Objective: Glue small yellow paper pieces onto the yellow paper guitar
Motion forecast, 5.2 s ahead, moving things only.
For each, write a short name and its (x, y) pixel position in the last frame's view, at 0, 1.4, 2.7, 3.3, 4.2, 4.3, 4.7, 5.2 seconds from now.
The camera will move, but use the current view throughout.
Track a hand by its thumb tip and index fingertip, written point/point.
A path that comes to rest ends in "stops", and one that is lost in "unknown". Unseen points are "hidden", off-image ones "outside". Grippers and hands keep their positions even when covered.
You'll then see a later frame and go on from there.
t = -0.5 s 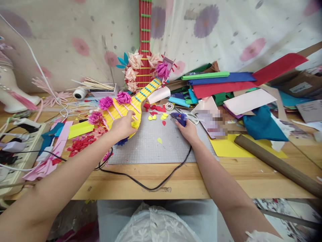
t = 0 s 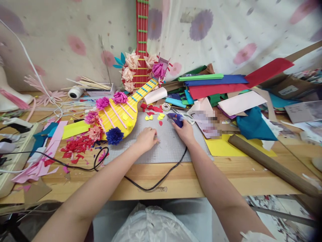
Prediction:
blue hot glue gun: (177, 119) (178, 120) (169, 127) (169, 127) (170, 126) (174, 124) (184, 118) (181, 118)
small yellow paper petal: (155, 137) (157, 132) (150, 129) (150, 129) (151, 130) (153, 131) (141, 112) hidden
left hand: (158, 139)/(157, 136) (159, 133)/(152, 125) (151, 129)/(143, 128) (150, 129)/(143, 128) (153, 131)/(146, 129) (153, 131)/(148, 129) (142, 115)/(135, 109) (123, 121)/(124, 113)
right hand: (173, 123)/(177, 123) (157, 134)/(160, 128) (165, 132)/(168, 133) (165, 132)/(166, 132) (166, 131)/(169, 132) (169, 127)/(172, 131) (177, 120)/(178, 125) unknown

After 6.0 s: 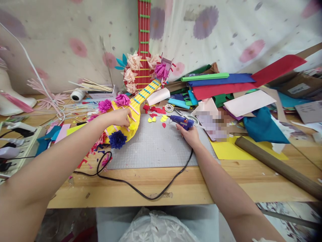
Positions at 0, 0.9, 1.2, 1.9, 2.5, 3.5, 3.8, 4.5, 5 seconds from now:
left hand: (128, 127)/(132, 120) (137, 113)/(134, 118) (137, 113)/(135, 119) (129, 127)/(131, 118) (129, 128)/(132, 123) (133, 125)/(136, 120) unknown

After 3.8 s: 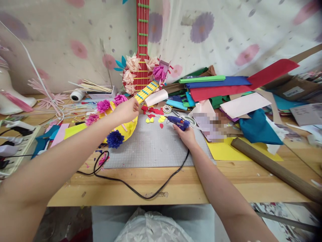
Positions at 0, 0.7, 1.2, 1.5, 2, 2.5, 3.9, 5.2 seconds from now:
blue hot glue gun: (179, 122) (180, 122) (179, 122) (179, 122) (175, 124) (173, 125) (167, 130) (180, 121)
small yellow paper petal: (148, 120) (148, 124) (149, 126) (148, 130) (148, 130) stops
right hand: (174, 125)/(175, 128) (174, 124)/(176, 126) (173, 124)/(175, 126) (174, 125)/(175, 126) (170, 127)/(172, 129) (169, 128)/(171, 131) (163, 135)/(162, 131) (174, 123)/(176, 125)

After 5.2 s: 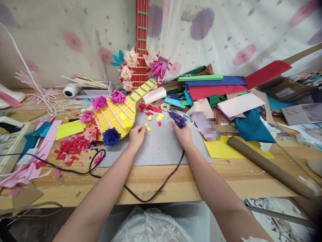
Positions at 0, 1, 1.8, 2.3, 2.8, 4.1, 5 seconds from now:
small yellow paper petal: (148, 129) (143, 123) (133, 127) (129, 125) hidden (127, 124) (127, 124)
left hand: (146, 126)/(148, 129) (145, 124)/(148, 124) (104, 116)/(98, 107) (109, 120)/(105, 107) (131, 131)/(123, 109) (78, 133)/(87, 128) (102, 137)/(112, 134)
right hand: (172, 121)/(174, 124) (143, 122)/(146, 126) (133, 128)/(136, 123) (131, 129)/(135, 126) (133, 124)/(136, 121) (150, 130)/(150, 130) (154, 128)/(152, 128)

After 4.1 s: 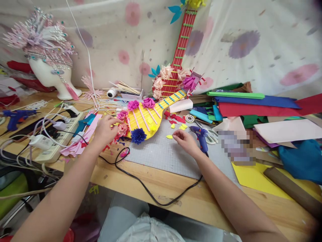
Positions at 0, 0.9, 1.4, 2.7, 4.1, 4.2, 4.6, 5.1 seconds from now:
blue hot glue gun: (200, 135) (200, 135) (200, 135) (200, 135) (189, 137) stops
left hand: (117, 125)/(123, 124) (132, 133)/(140, 133) (163, 140)/(171, 137) (171, 138)/(171, 134) (167, 133)/(166, 134) stops
right hand: (173, 136)/(174, 136) (177, 136)/(175, 135) (174, 136)/(174, 136) (173, 137)/(171, 135) (185, 140)/(187, 145) (184, 141)/(188, 146) stops

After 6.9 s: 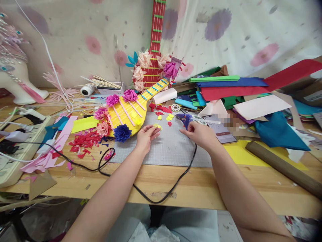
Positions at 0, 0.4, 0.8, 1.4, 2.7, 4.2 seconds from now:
small yellow paper petal: (157, 126) (155, 126) (156, 123) (156, 128) (156, 128) (140, 123)
left hand: (156, 126)/(153, 127) (154, 128)/(153, 126) (154, 127)/(153, 126) (143, 122)/(139, 104) (130, 121)/(132, 104) (137, 129)/(133, 113)
right hand: (180, 130)/(188, 133) (158, 127)/(160, 126) (155, 124)/(158, 124) (160, 127)/(162, 123) (158, 127)/(161, 124) (143, 123)/(146, 120)

